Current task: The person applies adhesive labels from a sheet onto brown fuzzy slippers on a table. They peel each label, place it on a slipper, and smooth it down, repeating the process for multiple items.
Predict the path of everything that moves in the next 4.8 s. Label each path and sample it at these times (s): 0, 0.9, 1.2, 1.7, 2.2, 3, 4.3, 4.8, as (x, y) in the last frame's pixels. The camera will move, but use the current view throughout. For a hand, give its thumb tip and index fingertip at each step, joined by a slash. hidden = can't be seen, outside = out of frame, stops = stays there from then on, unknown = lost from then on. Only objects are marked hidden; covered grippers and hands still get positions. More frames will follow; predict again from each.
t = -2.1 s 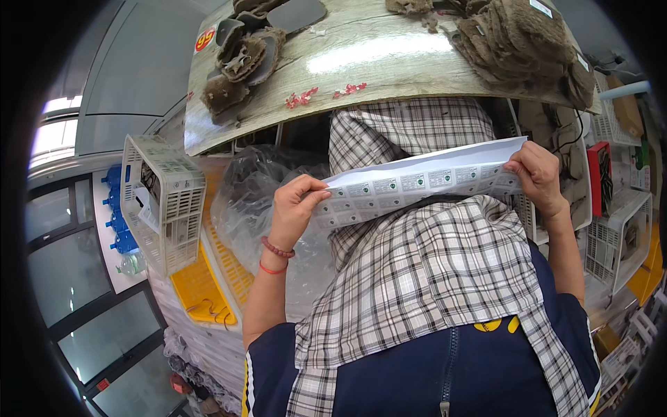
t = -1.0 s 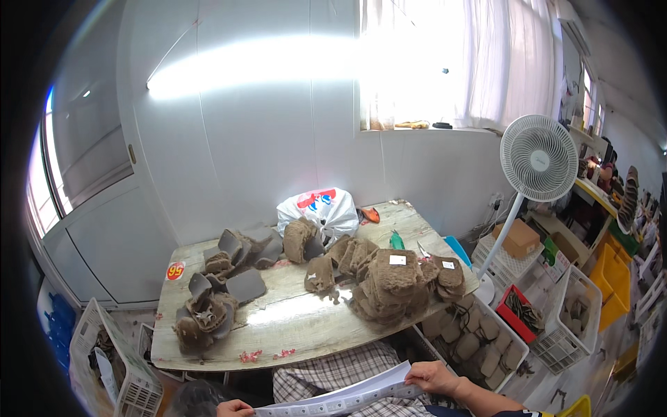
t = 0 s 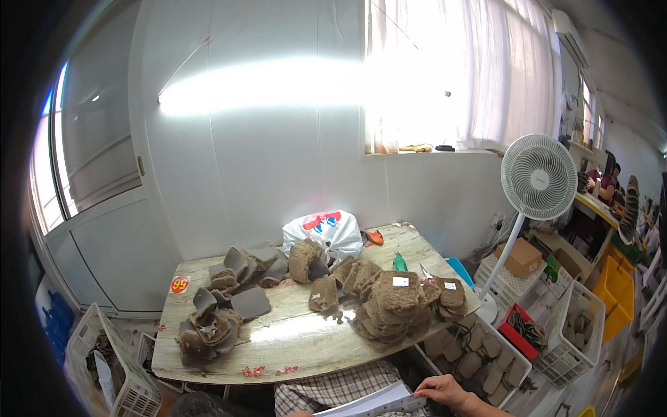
white label sheet: (367, 406) outside outside outside outside (293, 414) (296, 399) (296, 398)
heap of brown and gray slipper pieces: (210, 329) (210, 329) (210, 329) (210, 329) (210, 329) (210, 329) (212, 302) (208, 301)
left hand: outside outside outside outside outside (266, 403)/(264, 403) (219, 324)/(219, 296) (208, 326)/(204, 292)
right hand: (417, 394)/(416, 393) outside/(372, 411) (376, 415)/(381, 411) (405, 397)/(405, 396) (396, 390)/(395, 389) (373, 382)/(373, 388) (357, 348)/(359, 351) (355, 348)/(357, 350)

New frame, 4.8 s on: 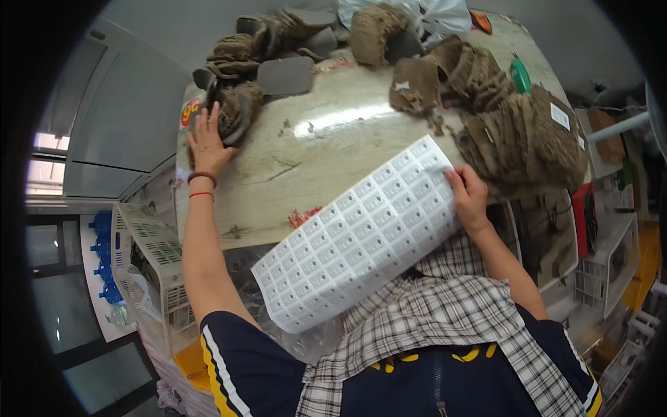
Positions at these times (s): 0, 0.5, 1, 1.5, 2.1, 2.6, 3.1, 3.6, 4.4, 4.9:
white label sheet: (360, 240) (367, 239) (380, 228) (396, 226) (411, 227) (392, 232) (387, 233) (380, 235) (365, 250) (366, 247)
left hand: (233, 147)/(218, 103) (312, 143)/(283, 118) (411, 115)/(396, 71) (396, 101)/(393, 95) (451, 131)/(460, 116) (394, 151)/(396, 145) (386, 124)/(382, 88) (401, 164)/(416, 135) (306, 187)/(308, 161) (346, 138)/(343, 114)
right hand: (450, 174)/(451, 176) (448, 169)/(449, 171) (449, 180)/(451, 182) (444, 182)/(447, 183) (441, 184)/(445, 184) (442, 186)/(445, 187) (446, 188)/(450, 190) (447, 188)/(450, 189) (448, 182)/(451, 184) (451, 175)/(451, 177)

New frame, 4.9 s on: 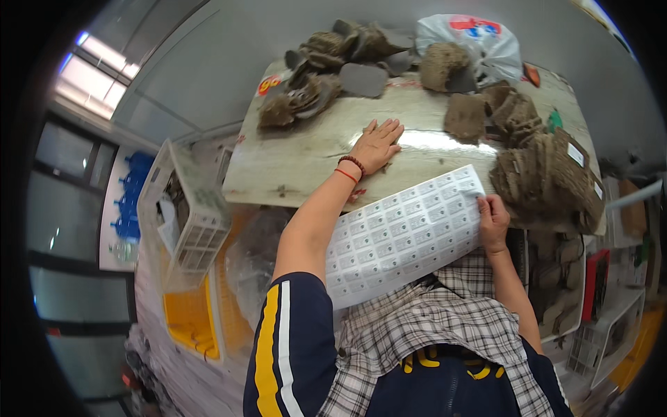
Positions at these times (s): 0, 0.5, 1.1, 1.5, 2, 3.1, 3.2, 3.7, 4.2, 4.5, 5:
white label sheet: (396, 238) (383, 245) (411, 241) (423, 257) (418, 247) (418, 247) (418, 247) (418, 247) (418, 247) (418, 247) (430, 255)
brown fuzzy slipper pad: (465, 117) (465, 117) (465, 117) (465, 117) (460, 124) (432, 173) (432, 173) (423, 180) hidden hidden hidden
brown fuzzy slipper pad: hidden hidden hidden hidden hidden (487, 172) (492, 173) (432, 175) stops
left hand: (400, 148)/(402, 127) (279, 185)/(273, 174) (359, 204)/(361, 192) (443, 239)/(446, 230) (429, 188)/(429, 181) (410, 183)/(412, 175) (414, 189)/(416, 179) (414, 199)/(418, 189) (430, 200)/(428, 173) (416, 196)/(417, 176) (431, 242)/(441, 226)
right hand: (482, 199)/(482, 201) (484, 195)/(482, 198) (495, 214)/(493, 218) (499, 211)/(507, 199) (464, 128)/(475, 123) (494, 168)/(491, 169) (500, 170)/(497, 170) (445, 164)/(450, 160) (446, 166)/(454, 156) (473, 177)/(478, 170) (499, 247)/(509, 229)

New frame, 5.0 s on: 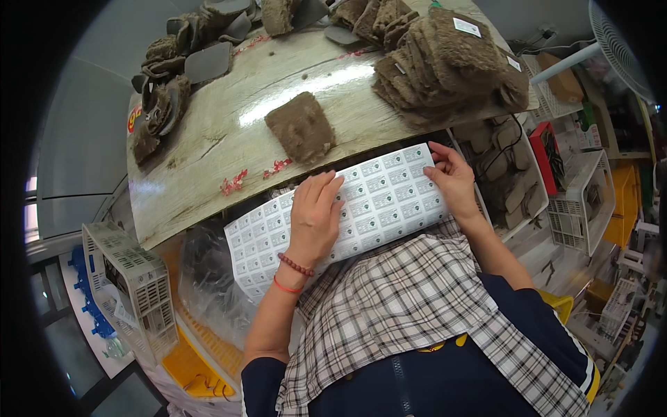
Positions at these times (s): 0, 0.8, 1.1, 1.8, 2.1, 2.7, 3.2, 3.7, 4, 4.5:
white label sheet: (344, 217) (335, 229) (334, 229) (331, 230) (313, 240) stops
small white adhesive label: hidden hidden hidden (376, 169) (356, 126) (304, 126) (301, 128) stops
left hand: (338, 202)/(339, 181) (354, 173)/(352, 172) (347, 170)/(348, 171) (343, 169)/(342, 171) (330, 162)/(328, 162) (333, 167)/(328, 162) (329, 169)/(327, 166) stops
right hand: (425, 170)/(429, 145) (400, 156)/(390, 144) (400, 157)/(384, 145) (397, 170)/(390, 165) (373, 114)/(369, 113) (312, 114)/(315, 114) (311, 117)/(314, 116) (309, 123)/(308, 113) (315, 116)/(316, 92) (307, 107)/(314, 102)

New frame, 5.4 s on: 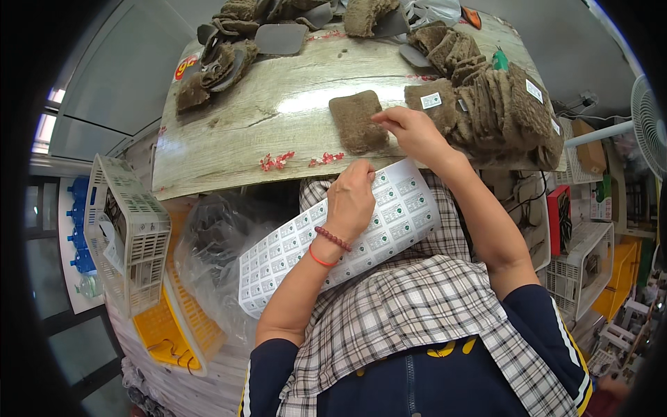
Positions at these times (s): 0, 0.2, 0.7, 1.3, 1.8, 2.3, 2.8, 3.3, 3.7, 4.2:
white label sheet: (339, 235) (341, 234) (341, 242) (329, 224) (319, 217) (319, 217) (319, 217) (319, 217) (319, 217) (334, 219)
brown fuzzy slipper pad: (357, 121) (357, 121) (357, 121) (357, 121) (357, 121) (357, 121) (357, 121) (357, 121) (356, 128) (433, 112)
small white adhesive label: hidden hidden (390, 176) (398, 146) (364, 122) (362, 126) (360, 125) (359, 124) (355, 126) (428, 103)
left hand: (370, 174)/(368, 174) (373, 175)/(370, 176) (381, 177)/(379, 178) (361, 172)/(356, 176) (361, 163)/(361, 161) (361, 169)/(360, 165) (362, 169)/(359, 166) (362, 170)/(361, 167) (361, 169)/(357, 167) (372, 176)/(367, 175)
right hand: (384, 124)/(376, 120) (394, 173)/(389, 164) (402, 184)/(401, 177) (415, 142)/(415, 138) (371, 114)/(373, 115) (370, 117)/(374, 118) (370, 120)/(373, 120) (367, 124)/(378, 96) (360, 120)/(375, 114) (438, 56)/(481, 44)

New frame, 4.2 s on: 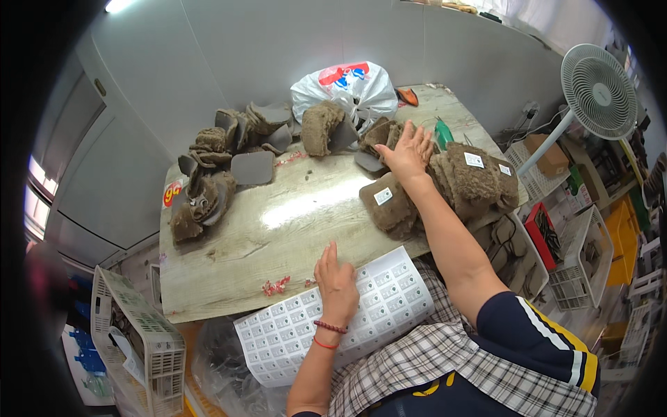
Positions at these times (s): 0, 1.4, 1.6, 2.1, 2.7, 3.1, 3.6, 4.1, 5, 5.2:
white label sheet: (333, 316) (330, 330) (330, 331) (334, 328) (345, 334) (344, 344) (345, 339) (339, 328) (338, 317) (338, 317)
fanned stack of brown fuzzy pads: (391, 141) (289, 203) (277, 228) (277, 233) stops
small stack of brown fuzzy pads: hidden (333, 199) (330, 214) (318, 221) (342, 246) stops
small white adhesive label: hidden hidden hidden hidden hidden hidden hidden (388, 285) (348, 240) (347, 241)
left hand: (354, 274)/(350, 274) (361, 278)/(361, 266) (362, 276)/(362, 263) (359, 275)/(359, 273) (380, 293)/(379, 286) (372, 295)/(370, 296) (354, 300)/(352, 300) (354, 288)/(352, 289) (353, 278)/(351, 279) (353, 278)/(350, 279)
right hand: (380, 148)/(412, 121) (269, 219)/(281, 176) (269, 235)/(279, 186) (321, 250)/(307, 201) (355, 268)/(332, 246) (384, 277)/(376, 264) (397, 290)/(392, 284) (398, 275)/(400, 274) (350, 229)/(352, 228) (350, 229)/(352, 228)

